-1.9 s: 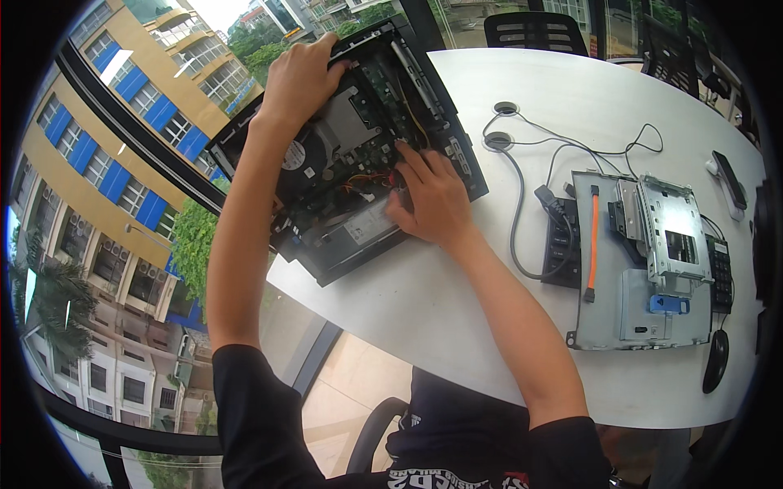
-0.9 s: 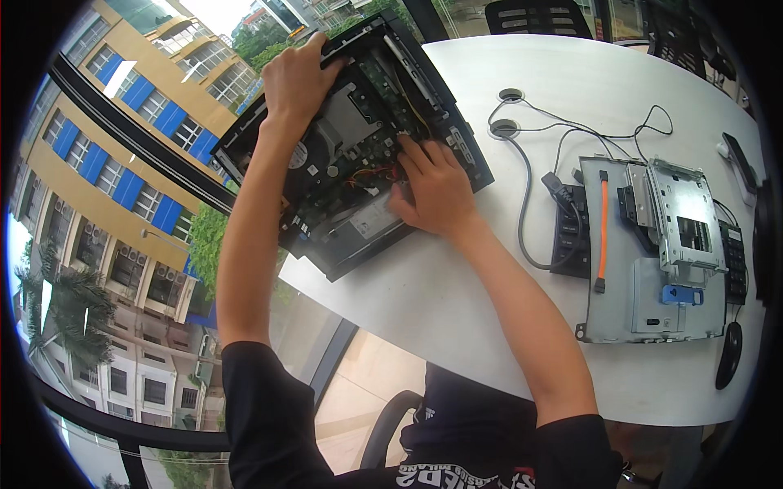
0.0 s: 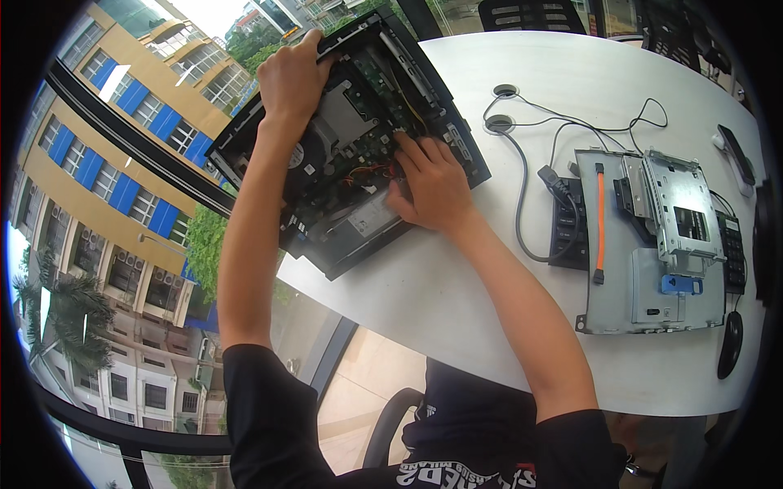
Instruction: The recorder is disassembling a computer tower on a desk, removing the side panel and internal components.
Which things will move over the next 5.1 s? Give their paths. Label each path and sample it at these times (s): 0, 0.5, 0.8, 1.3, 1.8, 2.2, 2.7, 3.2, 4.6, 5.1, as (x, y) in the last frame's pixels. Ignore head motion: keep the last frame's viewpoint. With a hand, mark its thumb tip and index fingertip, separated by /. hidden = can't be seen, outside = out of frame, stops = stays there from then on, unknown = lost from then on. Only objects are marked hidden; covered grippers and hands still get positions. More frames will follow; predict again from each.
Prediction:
open black computer tower: (351, 144) (351, 144) (349, 145) (351, 145) (351, 144) (349, 143) (350, 143) (350, 143) (355, 146) (373, 149)
RAM stick: (377, 94) (377, 94) (377, 94) (377, 94) (377, 94) (377, 94) (375, 96) (397, 74) outside (704, 187)
left hand: (337, 53)/(315, 43) (336, 52)/(317, 42) (335, 55)/(316, 44) (355, 59)/(323, 35) (356, 47)/(325, 42) (355, 35)/(325, 53) (345, 29)/(324, 55) (340, 22)/(325, 54) (324, 39)/(307, 45) (349, 29)/(328, 35)
right hand: (396, 185)/(403, 156) (399, 188)/(404, 156) (399, 188)/(404, 157) (400, 186)/(403, 155) (385, 160)/(390, 124) (374, 152)/(384, 112) (358, 147)/(381, 124) (393, 80)/(399, 75) outside (706, 187)/(701, 187)

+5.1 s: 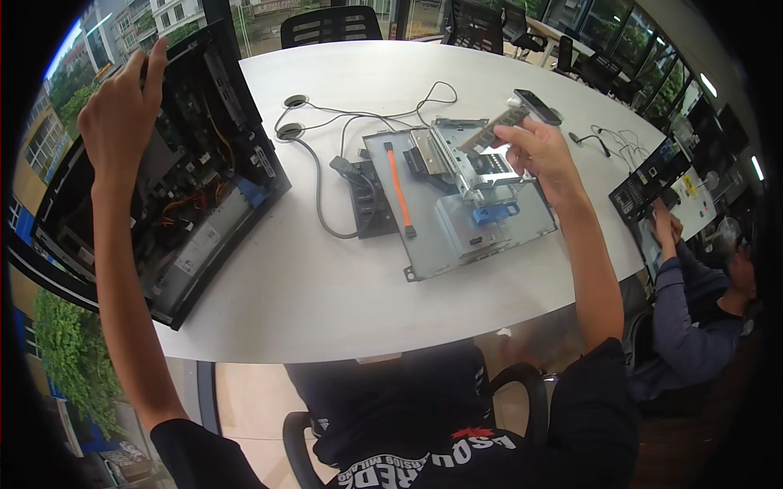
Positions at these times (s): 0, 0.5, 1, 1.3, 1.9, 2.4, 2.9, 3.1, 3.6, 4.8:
open black computer tower: (169, 181) (166, 190) (158, 207) (155, 197) stops
RAM stick: (494, 131) (474, 156) stops
left hand: (157, 51)/(137, 61) (164, 54)/(139, 79) (166, 55)/(141, 79) (180, 245)/(182, 237) (146, 236)/(106, 199) (135, 239)/(95, 185) (138, 238)/(95, 188) (138, 238)/(93, 192) (73, 213)/(43, 193) (117, 215)/(106, 194)
right hand: (494, 126)/(490, 130) (481, 176)/(475, 172) (338, 404)/(351, 389) (341, 403)/(348, 389) (345, 403)/(347, 391) (346, 401)/(346, 392) (346, 400)/(346, 391) (346, 401)/(345, 391) (337, 407)/(353, 390) (347, 402)/(345, 393)

